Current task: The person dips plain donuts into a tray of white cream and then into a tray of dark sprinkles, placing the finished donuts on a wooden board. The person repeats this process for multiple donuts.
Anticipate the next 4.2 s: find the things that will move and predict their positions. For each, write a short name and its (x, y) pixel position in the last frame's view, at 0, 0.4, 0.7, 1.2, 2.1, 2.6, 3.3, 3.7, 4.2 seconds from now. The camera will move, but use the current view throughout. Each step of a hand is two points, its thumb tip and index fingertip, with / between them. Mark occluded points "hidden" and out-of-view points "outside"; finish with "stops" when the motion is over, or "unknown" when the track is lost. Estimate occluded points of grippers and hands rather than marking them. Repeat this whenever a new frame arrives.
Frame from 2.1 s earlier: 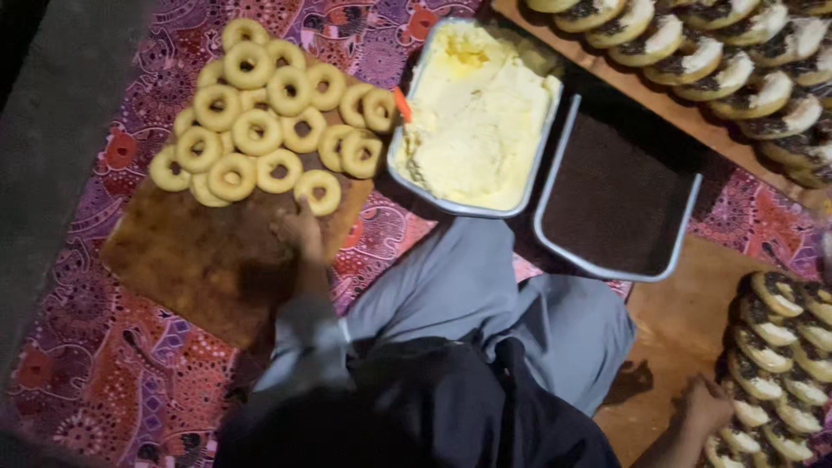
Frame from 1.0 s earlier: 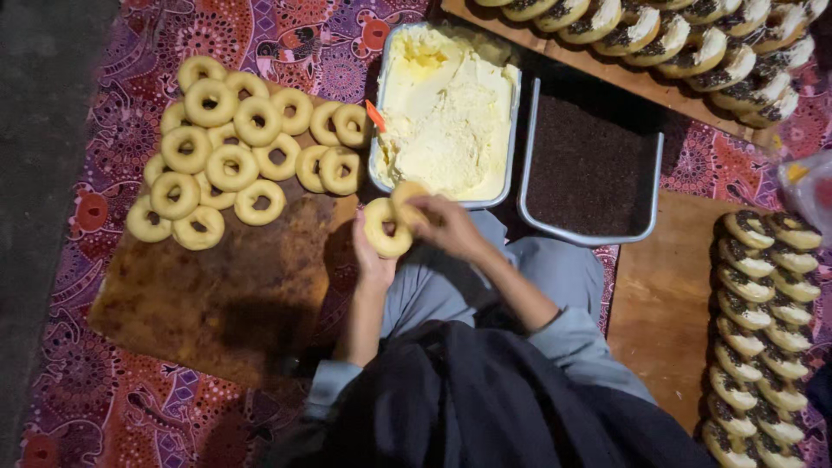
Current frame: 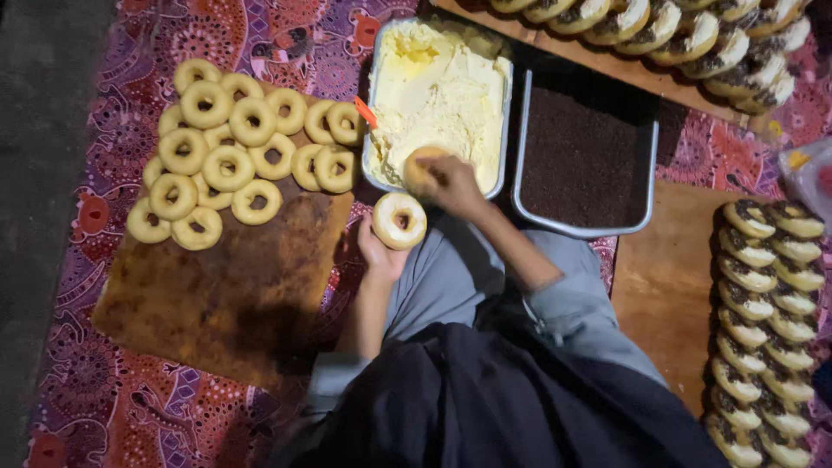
ring donut: (426, 169) (402, 210) (421, 182) (513, 187) (673, 375) (692, 452) (679, 455) (672, 457) (672, 457)
ring donut: (399, 221) (396, 232) (400, 222) (442, 216) (487, 261) (514, 276) (587, 178) (615, 220) (706, 426)
left hand: (363, 214)/(392, 201) (367, 212)/(388, 197) (367, 212)/(389, 197) (413, 197)/(446, 189) (464, 240)/(494, 242) (491, 253)/(516, 254) (426, 220)/(437, 227) (415, 228)/(426, 234) (443, 231)/(454, 240)
right hand: (420, 188)/(421, 167) (418, 227)/(412, 198) (422, 199)/(423, 173) (516, 205)/(518, 173) (693, 401)/(692, 383) outside/(727, 462) (580, 176)/(583, 162) (629, 220)/(614, 210) (717, 444)/(730, 439)

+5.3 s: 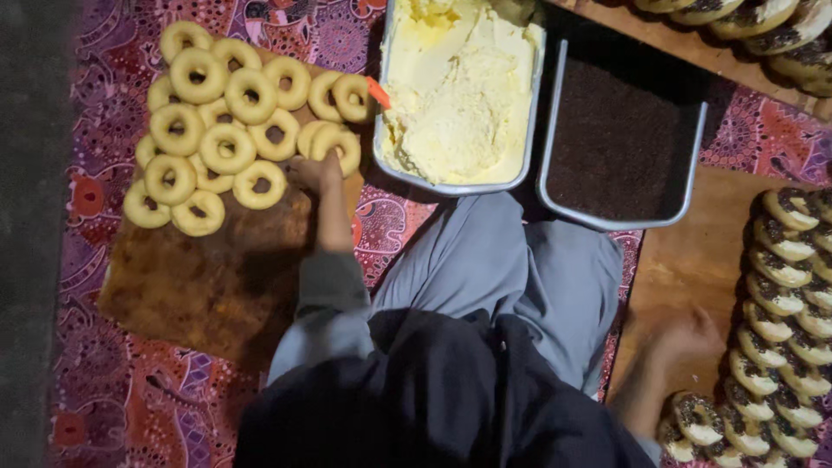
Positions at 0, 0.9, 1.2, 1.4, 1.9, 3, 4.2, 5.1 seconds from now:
ring donut: (337, 151) (426, 164) (455, 133) (398, 202) (447, 186) (612, 183) (689, 383) (689, 383)
ring donut: (316, 140) (394, 208) (397, 205) (392, 220) (409, 202) (491, 220) (598, 181) (703, 339)
left hand: (330, 147)/(286, 161) (357, 198)/(386, 186) (357, 199)/(387, 185) (360, 201)/(387, 184) (374, 196)/(406, 181) (466, 196)/(499, 192) (488, 212)/(499, 221) (504, 216)/(518, 227)
right hand: (695, 304)/(703, 298) (423, 193)/(414, 175) (436, 167)/(431, 151) (418, 209)/(406, 186) (447, 220)/(439, 192) (630, 181)/(623, 171) (621, 182)/(613, 167) (732, 361)/(737, 354)

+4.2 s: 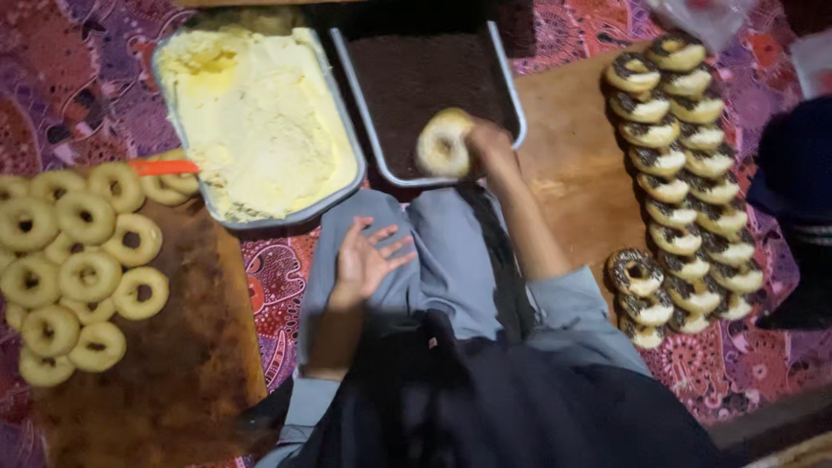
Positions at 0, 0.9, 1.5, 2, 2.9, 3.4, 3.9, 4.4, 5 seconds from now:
ring donut: (446, 144) (620, 235) (642, 249) (613, 257) stops
ring donut: (181, 173) (181, 173) (181, 173) (181, 173) (222, 257) (248, 252) (244, 176) (240, 199) (385, 117)
ring donut: (161, 183) (161, 183) (161, 183) (161, 183) (191, 242) (254, 278) (258, 254) (259, 257) (315, 243)
left hand: (357, 220)/(375, 223) (364, 219)/(384, 221) (376, 224)/(395, 226) (251, 255)/(271, 254) (231, 257)/(188, 256) (234, 272)/(243, 262) (219, 262)/(249, 236) (221, 262)/(246, 235) (275, 232)/(312, 217)
right hand: (460, 137)/(451, 126) (648, 243)/(651, 235) (625, 292)/(689, 261) (583, 250)/(635, 222) (328, 219)/(326, 192) (268, 268)/(253, 241) (254, 220)/(241, 204) (245, 225)/(228, 204) (389, 129)/(383, 104)

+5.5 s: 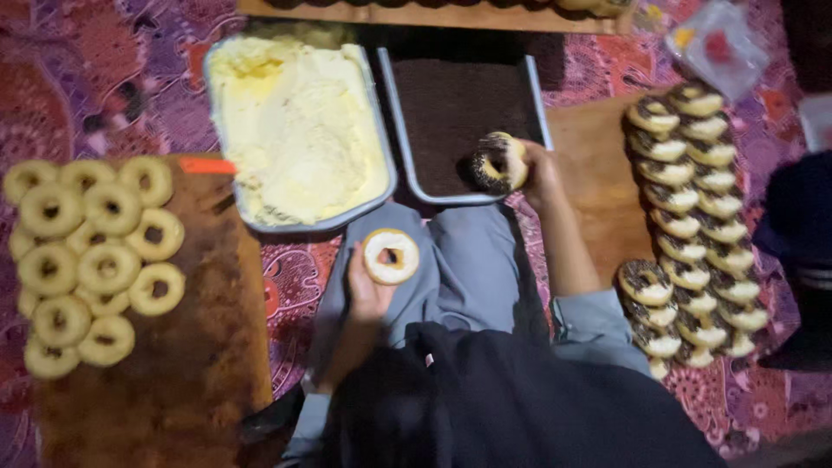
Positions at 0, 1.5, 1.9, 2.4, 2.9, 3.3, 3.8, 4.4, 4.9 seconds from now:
ring donut: (499, 162) (645, 261) stops
ring donut: (389, 256) (497, 146) (656, 199) (611, 244) stops
ring donut: (108, 266) (108, 266) (108, 266) (108, 266) (126, 303) (231, 247) (303, 231) (300, 198) (282, 268)
ring donut: (156, 289) (156, 289) (156, 289) (156, 289) (129, 276) (208, 242) (292, 268) (305, 265) (286, 274)
left hand: (355, 245)/(384, 235) (362, 245)/(375, 241) (363, 237)/(377, 235) (212, 319)/(223, 321) (122, 291)/(106, 323) (228, 260)/(185, 264) (252, 279)/(281, 252) (259, 276)/(285, 247) (252, 271)/(279, 244)
right hand: (520, 153)/(504, 141) (496, 149)/(494, 140) (666, 211)/(667, 200) (662, 227)/(670, 227) (577, 200)/(575, 194) (380, 231)/(378, 202) (305, 244)/(296, 227) (298, 230)/(287, 221) (308, 270)/(285, 252)

